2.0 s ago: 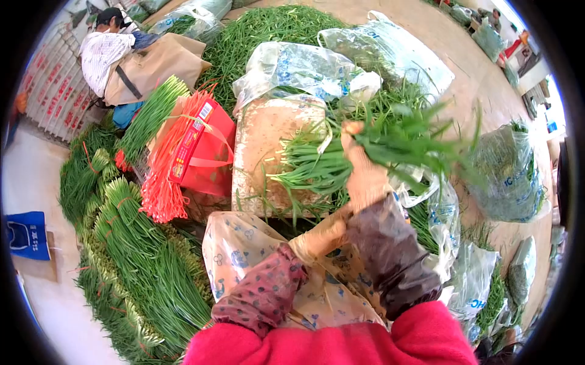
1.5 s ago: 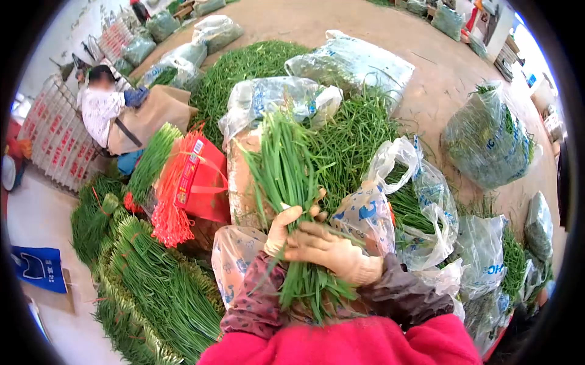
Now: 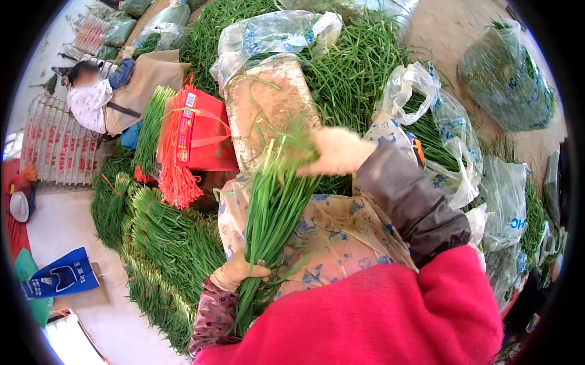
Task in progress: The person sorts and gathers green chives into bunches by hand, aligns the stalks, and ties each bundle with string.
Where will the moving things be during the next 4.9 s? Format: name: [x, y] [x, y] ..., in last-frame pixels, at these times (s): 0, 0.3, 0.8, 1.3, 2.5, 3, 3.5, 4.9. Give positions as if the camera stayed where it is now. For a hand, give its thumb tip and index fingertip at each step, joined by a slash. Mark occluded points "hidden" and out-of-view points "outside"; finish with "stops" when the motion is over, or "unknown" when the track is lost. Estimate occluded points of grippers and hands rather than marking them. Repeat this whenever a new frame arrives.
bunch of green chives with trimmed white stalks: [272, 214] [272, 221] [272, 229] [279, 228] [271, 211] [261, 206] [262, 197] [264, 188]
left hand: [271, 276]/[279, 246] [268, 271]/[264, 244] [252, 277]/[247, 234] [250, 271]/[256, 233] [266, 275]/[272, 258] [260, 277]/[272, 262] [251, 271]/[269, 252] [250, 274]/[267, 253]
right hand: [301, 174]/[306, 153] [310, 184]/[308, 179] [334, 138]/[341, 130] [320, 186]/[314, 179] [341, 96]/[339, 95] [358, 109]/[353, 83] [297, 127]/[294, 122] [309, 124]/[310, 121]

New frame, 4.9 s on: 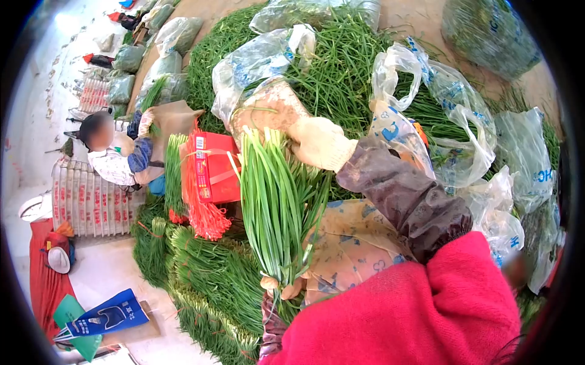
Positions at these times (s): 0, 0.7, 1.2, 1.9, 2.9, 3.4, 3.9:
bunch of green chives with trimmed white stalks: [274, 208] [281, 216] [284, 217] [276, 222] [274, 221] [230, 224] [253, 220]
left hand: [274, 286]/[288, 266] [275, 292]/[288, 271] [270, 296]/[283, 275] [268, 299]/[281, 277] [263, 303]/[277, 281] [251, 302]/[264, 278] [255, 300]/[269, 274]
right hand: [294, 142]/[296, 139] [289, 166]/[280, 159] [289, 158]/[277, 153] [319, 177]/[317, 168] [286, 160]/[289, 157] [326, 153]/[321, 127] [320, 112]/[317, 105]

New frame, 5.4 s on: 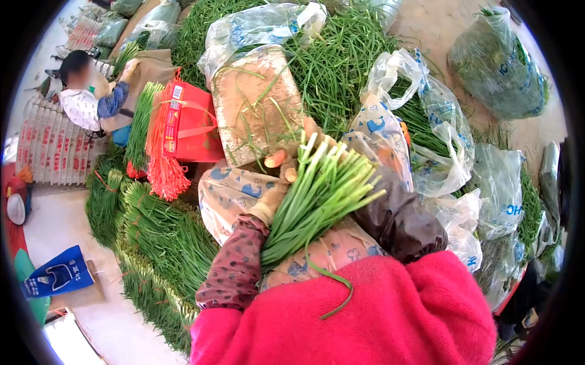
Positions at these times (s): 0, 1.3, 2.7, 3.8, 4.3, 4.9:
bunch of green chives with trimmed white stalks: [313, 201] [285, 207] [287, 208] [282, 209] [266, 205] [273, 208]
left hand: [277, 188]/[292, 177] [277, 213]/[272, 199] [279, 216]/[275, 197] [257, 212]/[268, 198] [238, 215]/[242, 203] [263, 228]/[283, 207]
right hand: [322, 121]/[282, 144] [315, 181]/[321, 159] [281, 160]/[283, 138] [343, 30]/[347, 43] [300, 160]/[290, 140] [291, 176]/[258, 122]

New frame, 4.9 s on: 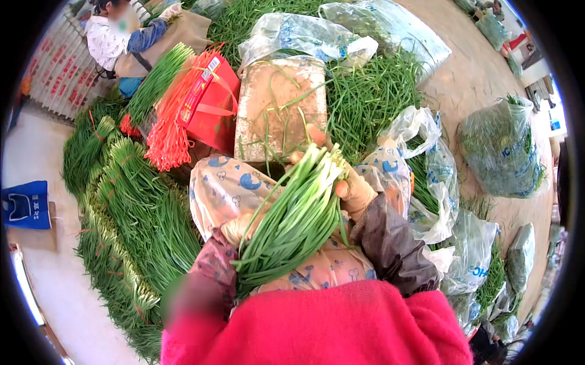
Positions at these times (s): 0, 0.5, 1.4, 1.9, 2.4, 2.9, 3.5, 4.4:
bunch of green chives with trimmed white stalks: [292, 214] [289, 229] [401, 72] [301, 195] [306, 205] [236, 161] [335, 147] [338, 167]
left hand: [267, 231]/[289, 216] [316, 218]/[293, 150] [267, 202]/[268, 176] [280, 181]/[316, 170] [325, 191]/[332, 162] [140, 123]/[143, 81] [357, 156]/[326, 109] [199, 142]/[197, 148]
right hand: [345, 192]/[311, 129] [330, 197]/[306, 134] outside [289, 141]/[291, 97] [318, 127]/[323, 91] [312, 196]/[305, 179] [309, 208]/[332, 137] [297, 196]/[297, 173]

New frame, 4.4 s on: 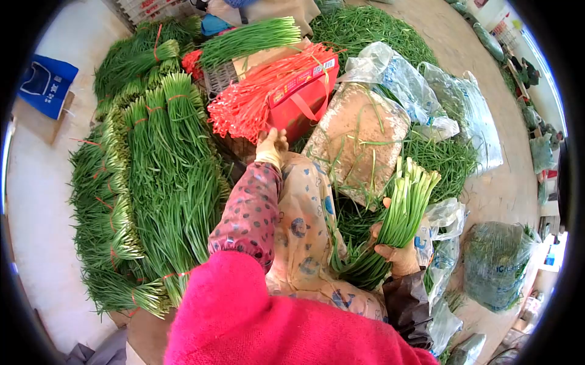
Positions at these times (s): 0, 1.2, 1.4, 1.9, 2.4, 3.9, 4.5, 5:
bunch of green chives with trimmed white stalks: [395, 228] [384, 187] [410, 183] [459, 199] [418, 153] [381, 167] stops
red tying string: hidden [234, 216] [286, 162] [373, 137] [345, 140] hidden hidden hidden
left hand: [273, 128]/[267, 133] [200, 207]/[205, 204] [261, 151]/[272, 147] [388, 121]/[385, 119] [341, 142]/[354, 124] [329, 169]/[335, 144] [325, 168]/[337, 144] [330, 172]/[339, 147]
right hand: [375, 248]/[380, 226] [361, 162]/[360, 156] [403, 174]/[403, 161] [466, 207]/[472, 184] [423, 146]/[423, 127] [445, 287]/[445, 285] [422, 292]/[436, 277] [423, 292]/[435, 279]

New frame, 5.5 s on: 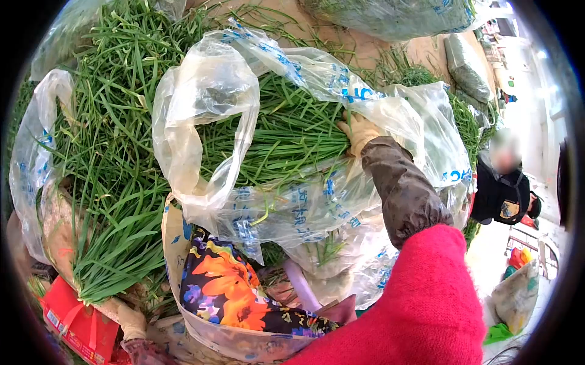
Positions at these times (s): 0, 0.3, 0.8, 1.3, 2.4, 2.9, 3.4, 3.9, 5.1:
bunch of long leafy green chives: [297, 139] [298, 141] [317, 136] [308, 175] [314, 168] [329, 230] [339, 308] hidden hidden
left hand: [137, 308]/[113, 297] [135, 307]/[111, 297] [154, 319]/[113, 262] [321, 187]/[333, 187] [337, 197]/[334, 191] [332, 246]/[333, 235] [348, 332]/[355, 301] outside outside
right hand: [349, 148]/[338, 120] [353, 147]/[345, 121] [369, 165]/[358, 134] [334, 227]/[343, 189] [345, 255]/[353, 207] [338, 313]/[356, 261] [425, 321]/[413, 295] unknown

